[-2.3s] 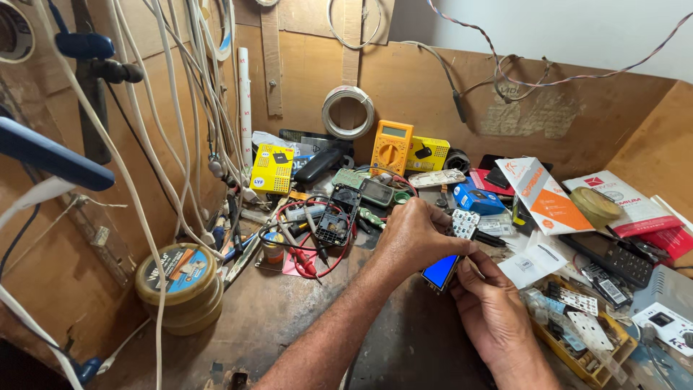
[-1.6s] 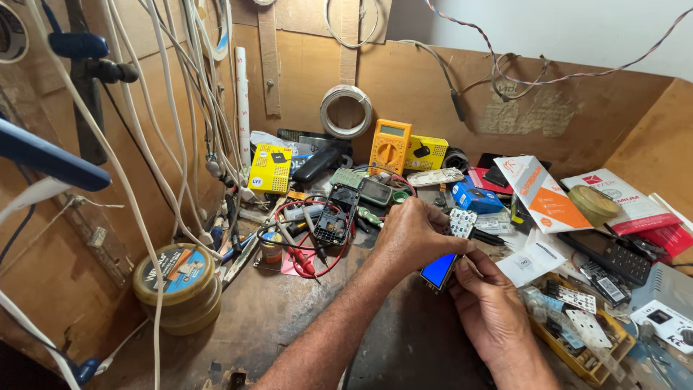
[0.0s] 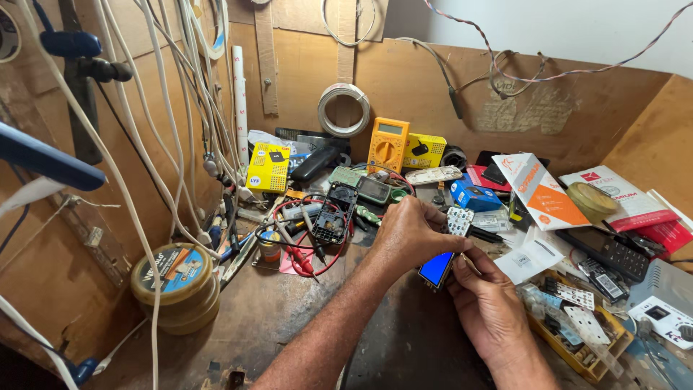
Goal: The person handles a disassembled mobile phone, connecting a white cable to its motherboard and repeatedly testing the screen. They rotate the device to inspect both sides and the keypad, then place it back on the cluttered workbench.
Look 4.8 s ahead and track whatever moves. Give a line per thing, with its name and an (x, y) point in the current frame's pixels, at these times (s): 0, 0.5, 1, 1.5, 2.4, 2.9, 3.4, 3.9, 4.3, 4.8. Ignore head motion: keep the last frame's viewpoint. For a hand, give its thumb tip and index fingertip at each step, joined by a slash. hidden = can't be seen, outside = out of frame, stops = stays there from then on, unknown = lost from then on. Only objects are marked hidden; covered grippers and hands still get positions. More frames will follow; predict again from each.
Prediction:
phone motherboard with screen and keypad: (446, 248) (445, 249) (446, 250) (444, 249) (425, 237) (427, 235) (426, 239) (427, 242) (429, 230) (438, 238)
black phone battery: hidden hidden hidden hidden (456, 231) (460, 262) (447, 266) (438, 269) (441, 255) (456, 267)
left hand: (464, 245)/(438, 223) (464, 245)/(440, 227) (463, 245)/(438, 227) (463, 244)/(439, 229) (441, 225)/(414, 224) (438, 216)/(429, 222) (417, 214)/(428, 223) (416, 217)/(428, 224) (444, 214)/(432, 217) (453, 225)/(423, 221)
right hand: (459, 262)/(458, 243) (457, 262)/(457, 243) (458, 262)/(457, 244) (458, 260)/(455, 242) (453, 257)/(466, 239) (453, 271)/(471, 258) (464, 255)/(433, 259) (452, 257)/(431, 260) (458, 257)/(444, 244) (440, 268)/(446, 259)

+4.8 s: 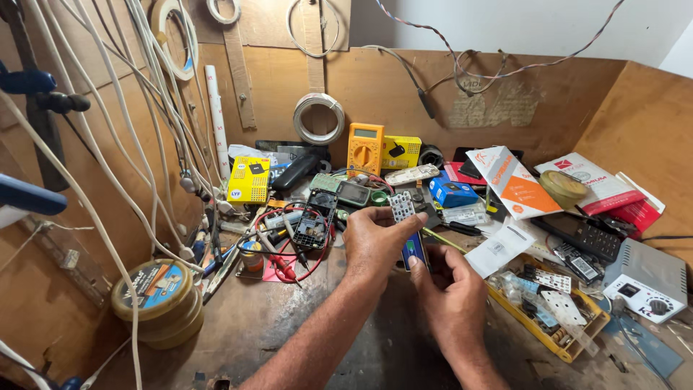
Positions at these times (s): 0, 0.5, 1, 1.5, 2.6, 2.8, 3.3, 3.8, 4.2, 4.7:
phone motherboard with screen and keypad: (409, 232) (399, 241) (339, 239) (343, 248) (345, 246) (312, 235) (323, 235) (316, 232) (325, 234) (347, 233)
white charging cable: (350, 315) (350, 315) (350, 315) (349, 317) (348, 318) (390, 321) (375, 322) (312, 331) stops
black phone battery: (427, 258) (419, 258) (429, 254) (439, 250) stops
left hand: (422, 218)/(396, 217) (415, 235)/(396, 248) (348, 232)/(357, 233) (357, 264)/(350, 237) (365, 253)/(349, 235) (336, 239)/(320, 227) (336, 239)/(327, 226) (322, 231)/(320, 216) (331, 240)/(331, 225) (348, 235)/(351, 220)
right hand: (413, 261)/(419, 252) (406, 264)/(417, 250) (382, 260)/(385, 244) (374, 261)/(378, 259) (378, 268)/(375, 270) (424, 248)/(422, 247) (402, 250)/(401, 248) (354, 244)/(353, 221) (363, 247)/(364, 223) (376, 237)/(374, 230)

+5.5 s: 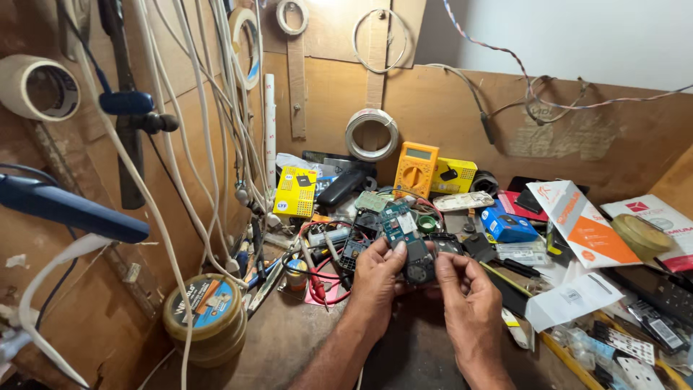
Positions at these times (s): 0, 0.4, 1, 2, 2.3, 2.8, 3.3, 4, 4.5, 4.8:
phone motherboard with screen and keypad: (409, 244) (413, 243) (441, 258) (454, 263) stops
left hand: (404, 243)/(414, 238) (403, 243)/(411, 239) (416, 265)/(417, 245) (421, 279)/(428, 261) (424, 280)/(429, 266) (421, 264)/(427, 270) (421, 264)/(426, 269) (420, 263)/(426, 271) (416, 264)/(427, 269) (415, 266)/(426, 268)
right hand: (439, 263)/(434, 256) (435, 269)/(439, 259) (471, 247)/(480, 236) (479, 256)/(488, 243) (478, 257)/(488, 244) (474, 254)/(488, 236) (473, 254)/(485, 237) stops

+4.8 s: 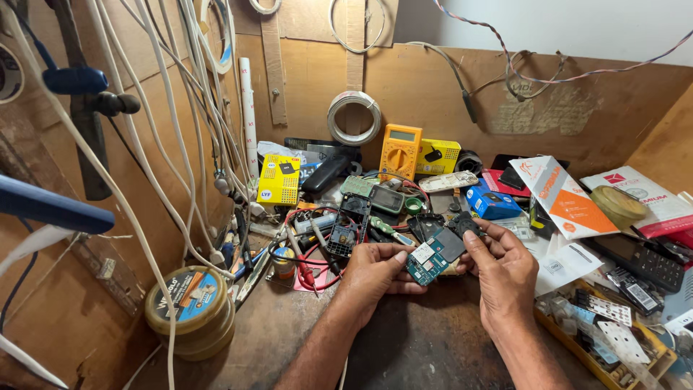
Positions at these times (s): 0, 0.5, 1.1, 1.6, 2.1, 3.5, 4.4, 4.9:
phone motherboard with screen and keypad: (443, 249) (443, 250) (442, 250) (441, 250) (434, 270) (424, 259) (408, 257) (399, 263)
left hand: (406, 251)/(417, 252) (405, 252)/(418, 253) (405, 252)/(418, 252) (404, 250)/(417, 251) (405, 242)/(416, 246) (408, 246)/(401, 242) (380, 226)/(389, 216) (378, 226)/(396, 215)
right hand: (468, 235)/(473, 221) (468, 235)/(473, 222) (468, 237)/(472, 222) (468, 236)/(472, 223) (452, 244)/(453, 227) (435, 249)/(429, 240) (420, 250)/(422, 240) (431, 247)/(428, 247)

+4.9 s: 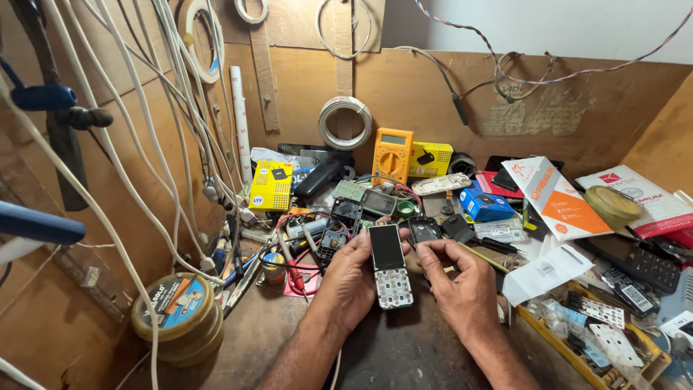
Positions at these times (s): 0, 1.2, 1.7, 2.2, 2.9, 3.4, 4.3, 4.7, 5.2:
phone motherboard with screen and keypad: (390, 266) (372, 259) (372, 259) (377, 255) (393, 256) (391, 290) (405, 284) (398, 282) (396, 283)
black phone battery: (482, 279) (482, 279) (482, 279) (482, 279) (463, 268) (476, 272) (463, 269) hidden hidden
left hand: (368, 230)/(387, 218) (349, 228)/(365, 214) (352, 227)/(363, 214) (354, 223)/(364, 214) (389, 240)/(381, 217) (387, 297)/(371, 260) (418, 305)/(401, 263) (408, 298)/(395, 259) (406, 298)/(395, 256)
right hand: (421, 251)/(419, 251) (379, 303)/(382, 293) (378, 303)/(382, 291) (404, 285)/(424, 255) (440, 258)/(459, 240) (456, 257)/(467, 246) (447, 261)/(448, 258) (440, 271)/(442, 270) (435, 268)/(439, 268)

